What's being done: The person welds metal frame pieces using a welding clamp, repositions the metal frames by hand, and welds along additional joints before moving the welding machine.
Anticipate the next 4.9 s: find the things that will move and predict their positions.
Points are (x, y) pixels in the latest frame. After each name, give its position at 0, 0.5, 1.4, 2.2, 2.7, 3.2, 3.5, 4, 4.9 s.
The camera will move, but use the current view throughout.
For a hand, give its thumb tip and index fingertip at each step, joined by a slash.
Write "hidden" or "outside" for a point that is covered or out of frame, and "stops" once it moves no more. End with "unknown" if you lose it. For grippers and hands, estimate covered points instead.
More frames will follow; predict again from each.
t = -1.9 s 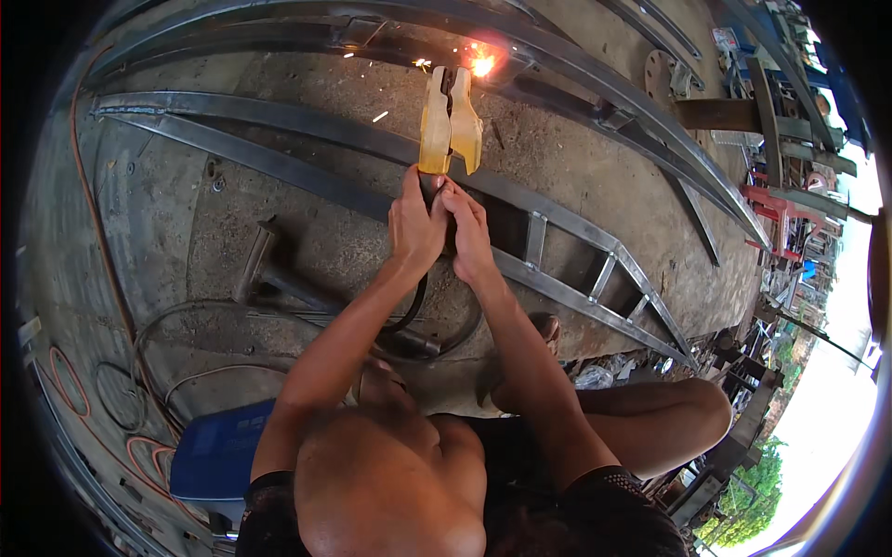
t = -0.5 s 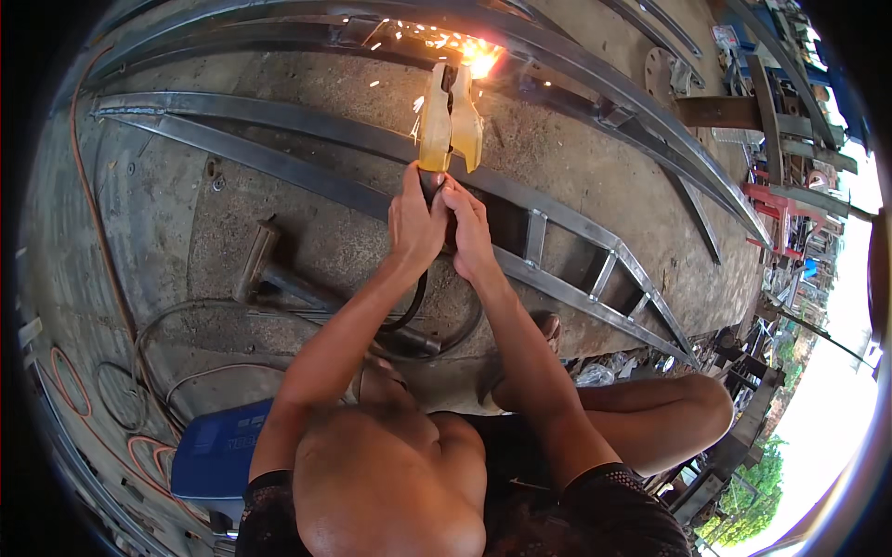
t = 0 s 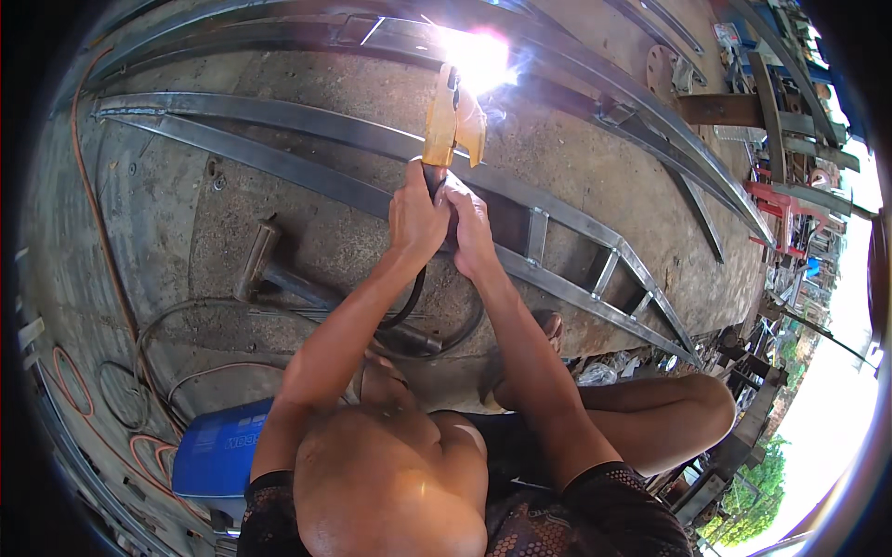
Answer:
yellow welding electrode holder: (446, 142) (446, 143) (444, 143) (444, 143) (447, 142) (446, 145) (475, 161) (556, 201) (520, 152)
left hand: (439, 187)/(423, 167) (442, 187)/(426, 166) (439, 188)/(423, 163) (444, 188)/(423, 163) (442, 186)/(424, 165) (443, 183)/(427, 164) (465, 221)/(435, 178) (496, 279)/(506, 244) (452, 298)/(463, 280)
right hand: (447, 189)/(432, 187) (445, 189)/(429, 187) (446, 190)/(431, 187) (449, 190)/(433, 177) (448, 190)/(435, 183) (449, 191)/(435, 187) (445, 212)/(439, 202) (541, 219)/(525, 213) (504, 168)/(494, 188)

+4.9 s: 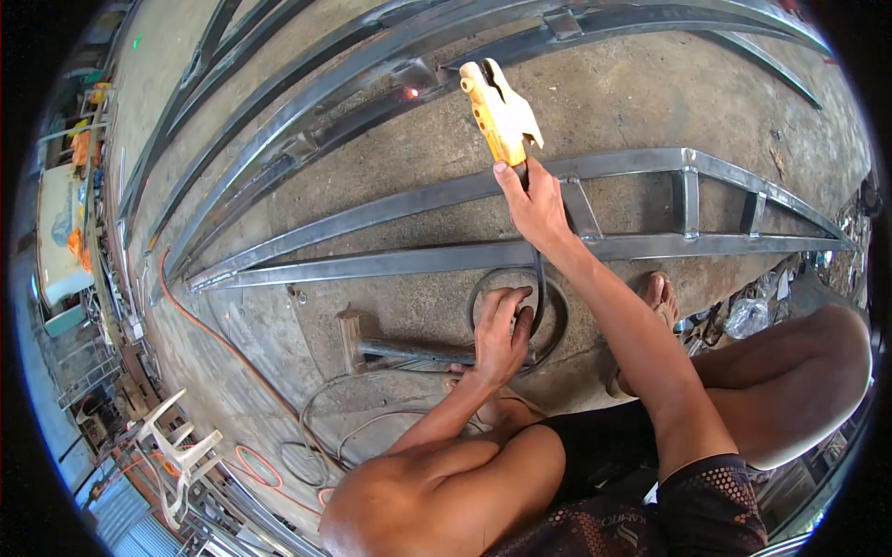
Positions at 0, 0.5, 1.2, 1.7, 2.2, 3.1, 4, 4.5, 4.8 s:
yellow welding electrode holder: (509, 134) (507, 131) (508, 126) (514, 117) (505, 118) (517, 116) (510, 123) stops
left hand: (522, 310)/(524, 289) (527, 306)/(529, 287) (512, 295)/(513, 280) (510, 296)/(512, 281) (511, 296)/(513, 282) (507, 293)/(511, 279) (506, 295)/(508, 280) (509, 294)/(511, 279) (512, 293)/(516, 278)
right hand: (497, 164)/(513, 181) (496, 161)/(508, 176) (498, 154)/(515, 176) (503, 149)/(515, 168) (498, 150)/(510, 163) (508, 145)/(521, 171) (500, 153)/(514, 181) stops

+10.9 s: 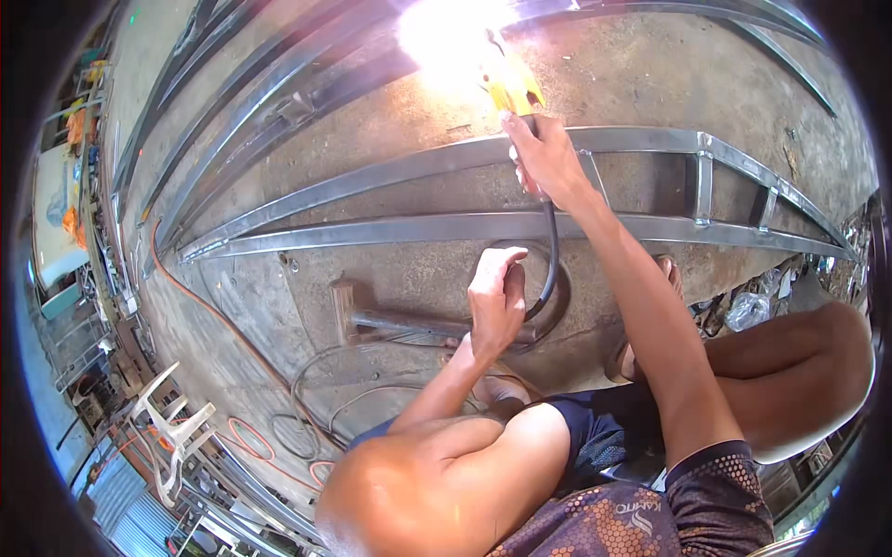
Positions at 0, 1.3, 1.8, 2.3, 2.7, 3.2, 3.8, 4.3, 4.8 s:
yellow welding electrode holder: (516, 92) (513, 94) (511, 93) (521, 98) (481, 152) (346, 194) (306, 172) (309, 162) (308, 165)
left hand: (514, 267)/(520, 252) (515, 265)/(522, 251) (510, 266)/(518, 249) (511, 259)/(516, 245) (457, 214)/(462, 202) (366, 206)/(370, 196) (319, 182)/(315, 180) (321, 172)/(323, 178) (320, 176)/(324, 180)
right hand: (507, 118)/(518, 150) (503, 118)/(515, 149) (502, 117)/(514, 147) (516, 126)/(519, 154) (484, 195)/(499, 187) (400, 257)/(377, 207) (439, 265)/(425, 245) (432, 273)/(418, 256) (436, 268)/(424, 252)

